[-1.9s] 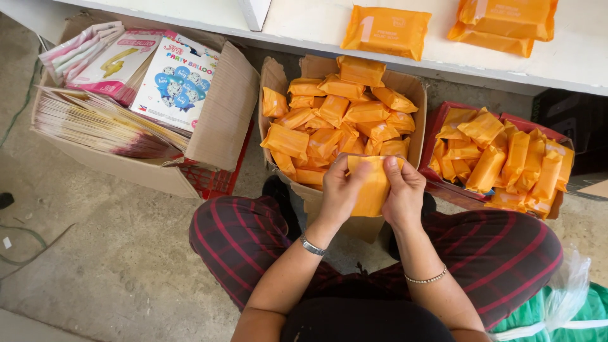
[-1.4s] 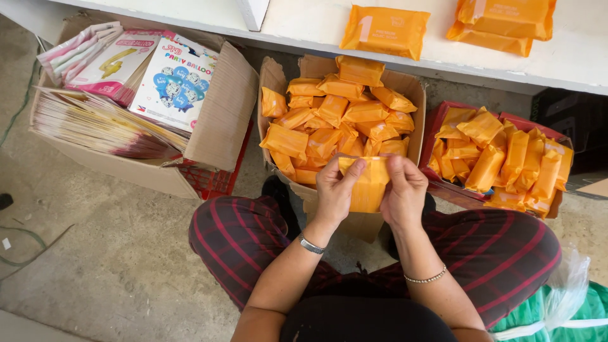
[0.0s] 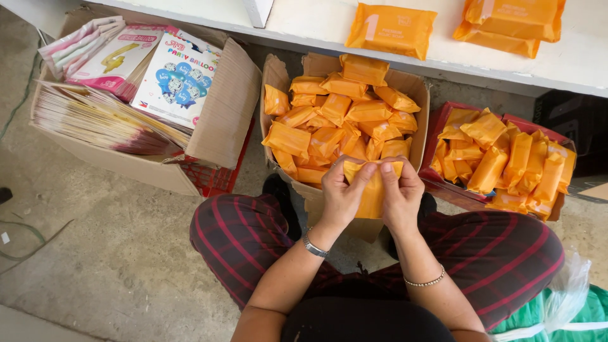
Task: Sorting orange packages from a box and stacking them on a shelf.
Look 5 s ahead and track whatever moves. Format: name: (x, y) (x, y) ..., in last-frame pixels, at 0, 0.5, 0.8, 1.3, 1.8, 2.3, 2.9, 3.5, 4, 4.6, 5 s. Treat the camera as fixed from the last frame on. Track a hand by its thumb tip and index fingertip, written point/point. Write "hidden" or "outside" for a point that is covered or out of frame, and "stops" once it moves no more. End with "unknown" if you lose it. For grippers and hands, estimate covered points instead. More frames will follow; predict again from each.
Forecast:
orange soap package: (371, 189) (372, 187) (370, 186) (386, 166) (370, 169) (373, 175) (363, 196) (367, 193) stops
left hand: (369, 165)/(370, 169) (369, 165)/(371, 165) (351, 157)/(359, 175) (371, 182)/(366, 159) (328, 149)/(338, 146) (335, 147)/(333, 151) (366, 166)/(364, 166) (362, 164)/(362, 157) (368, 165)/(364, 171) (367, 166)/(362, 173) (373, 170)/(369, 168)
right hand: (385, 165)/(378, 167) (386, 165)/(385, 161) (391, 163)/(383, 170) (433, 152)/(423, 145) (414, 152)/(410, 152) (427, 161)/(418, 166) (365, 185)/(361, 171) (388, 163)/(383, 163) (387, 165)/(384, 165) (400, 163)/(386, 170) (390, 167)/(383, 169)

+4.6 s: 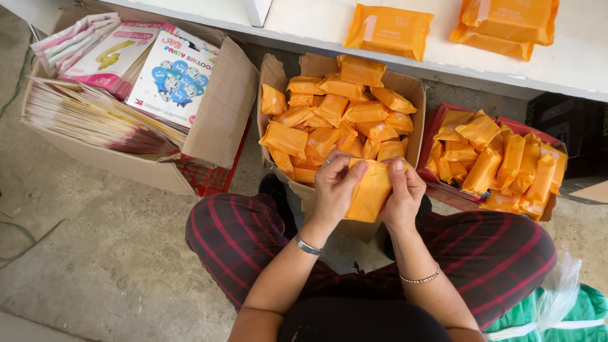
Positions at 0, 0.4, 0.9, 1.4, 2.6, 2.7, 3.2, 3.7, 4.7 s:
orange soap package: (369, 190) (369, 192) (369, 187) (374, 184) (371, 167) (371, 169) (373, 170) (370, 173) (371, 176)
left hand: (366, 165)/(361, 172) (371, 169)/(367, 167) (366, 164)/(364, 166) (375, 172)/(375, 165) (338, 144)/(332, 155) (338, 144)/(331, 156) (338, 146)/(334, 161) (333, 144)/(336, 156) (334, 148)/(337, 165)
right hand: (399, 162)/(384, 169) (389, 167)/(381, 169) (387, 163)/(381, 162) (407, 150)/(388, 151) (413, 154)/(396, 160) (413, 151)/(401, 165) (414, 148)/(411, 153) (412, 154)/(407, 159) (416, 158)/(411, 162)

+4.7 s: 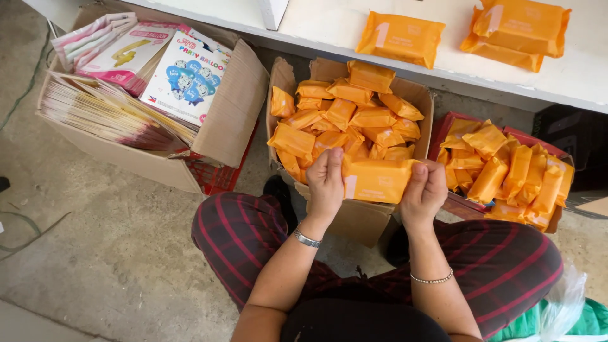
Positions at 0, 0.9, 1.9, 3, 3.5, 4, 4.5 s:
orange soap package: (376, 180) (384, 176) (407, 76) (399, 16) (400, 16) (401, 21) (401, 21)
left hand: (341, 151)/(344, 168) (344, 155)/(350, 163) (361, 73)/(357, 50) (360, 19)/outside (360, 18)/outside (337, 50)/(327, 40) (323, 146)/(321, 142)
right hand: (421, 164)/(415, 168) (438, 161)/(426, 164) (453, 75)/(449, 72) (441, 25)/(448, 13) (441, 23)/(442, 16) (456, 52)/(464, 42) (339, 144)/(340, 138)

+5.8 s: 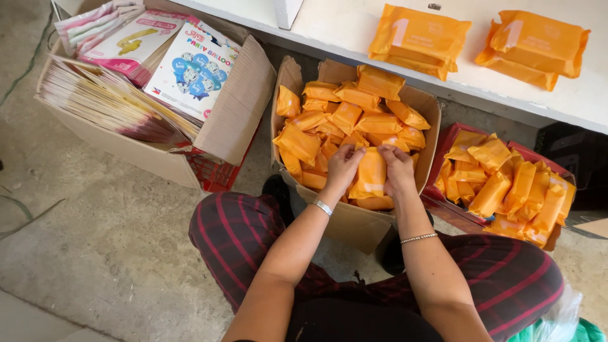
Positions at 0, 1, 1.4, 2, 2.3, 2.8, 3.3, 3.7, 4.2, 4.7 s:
orange soap package: (369, 174) (374, 168) (370, 171) (366, 173) (357, 175) (358, 174) (383, 182) (367, 167) (375, 162) (375, 163)
left hand: (363, 149)/(361, 153) (373, 152)/(371, 150) (361, 141)/(358, 146) (361, 143)/(370, 144) (365, 143)/(378, 157) (366, 142)/(379, 159) (376, 138)/(366, 157) (369, 139)/(358, 149) (351, 128)/(361, 136) (381, 137)/(373, 136)
right hand: (382, 148)/(380, 146) (382, 152)/(383, 149) (380, 147)/(377, 150) (389, 143)/(385, 148) (385, 143)/(379, 152) (385, 142)/(381, 154) (375, 148)/(362, 152) (386, 137)/(377, 136) (414, 132)/(402, 134) (386, 137)/(381, 139)

